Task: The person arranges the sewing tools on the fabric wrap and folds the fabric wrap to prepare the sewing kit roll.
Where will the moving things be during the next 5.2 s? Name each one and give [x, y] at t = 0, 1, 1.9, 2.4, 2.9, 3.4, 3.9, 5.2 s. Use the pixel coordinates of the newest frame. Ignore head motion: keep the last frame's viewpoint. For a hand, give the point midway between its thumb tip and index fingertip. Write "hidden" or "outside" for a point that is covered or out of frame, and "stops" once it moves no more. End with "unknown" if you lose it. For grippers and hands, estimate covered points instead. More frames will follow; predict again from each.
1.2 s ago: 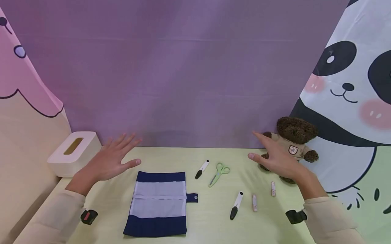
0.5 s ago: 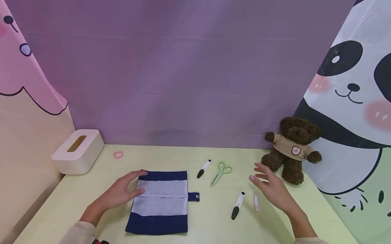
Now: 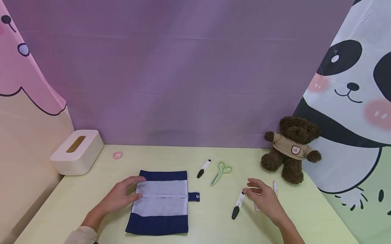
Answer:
white thread snips with black cap: [238, 205] [238, 204] [238, 200] [235, 190] [214, 180] [185, 174] [163, 172] [145, 181]
left hand: [154, 185] [154, 190] [154, 190] [154, 191] [148, 191] stops
right hand: [250, 182] [245, 190] [243, 185] [241, 176] [221, 167] [194, 160] [172, 159] [156, 169]

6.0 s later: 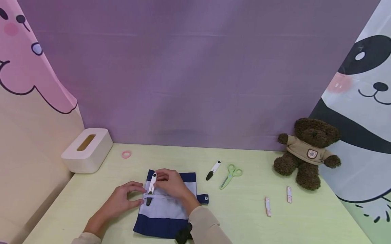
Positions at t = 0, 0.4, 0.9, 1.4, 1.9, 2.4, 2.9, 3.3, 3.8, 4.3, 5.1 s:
white thread snips with black cap: [152, 189] [151, 192] [149, 197] [149, 200] stops
right hand: [163, 176] [163, 179] [162, 182] [161, 185] [161, 187] [178, 176] [231, 164] [244, 165] [243, 168] [243, 170] [246, 163]

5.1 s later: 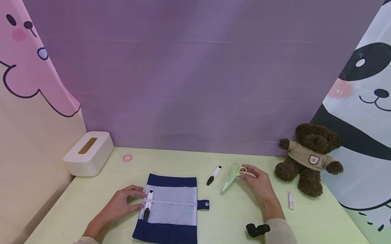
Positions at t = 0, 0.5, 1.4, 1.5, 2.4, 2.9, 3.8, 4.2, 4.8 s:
light green scissors: [232, 178] [219, 173] [196, 171] [193, 171] [175, 174] [169, 177] [167, 182] [166, 183] [164, 189]
right hand: [247, 168] [233, 163] [210, 160] [206, 159] [189, 161] [184, 164] [181, 169] [180, 171] [178, 174]

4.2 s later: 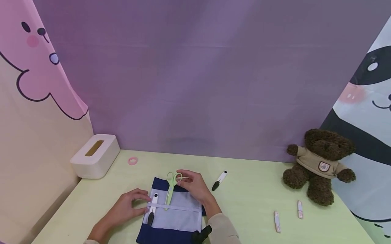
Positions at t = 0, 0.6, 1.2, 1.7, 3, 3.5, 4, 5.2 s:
light green scissors: [171, 188] [169, 194] [168, 197] [168, 199] [166, 206] stops
right hand: [185, 175] [183, 179] [182, 183] [182, 184] [180, 190] [178, 194] [178, 195] [202, 175]

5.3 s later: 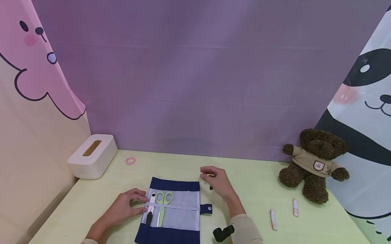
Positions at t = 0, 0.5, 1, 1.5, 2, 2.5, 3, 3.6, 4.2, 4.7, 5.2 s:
white thread snips with black cap: [212, 187] [212, 187] [216, 178] [217, 184] [218, 185] [218, 186] [217, 185] [222, 185] [218, 176] [206, 176] [194, 179]
right hand: [208, 171] [230, 167] [227, 170] [225, 174] [225, 174] [224, 173] [221, 173] [223, 172] [220, 164] [210, 162] [199, 166]

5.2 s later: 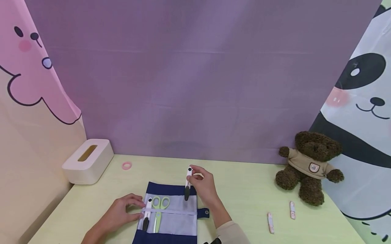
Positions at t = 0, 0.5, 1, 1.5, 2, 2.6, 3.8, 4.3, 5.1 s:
white thread snips with black cap: [188, 184] [178, 191] [177, 194] [174, 197] [174, 200] [173, 204] [171, 214] stops
right hand: [196, 169] [187, 175] [186, 179] [184, 182] [185, 186] [183, 190] [181, 197] stops

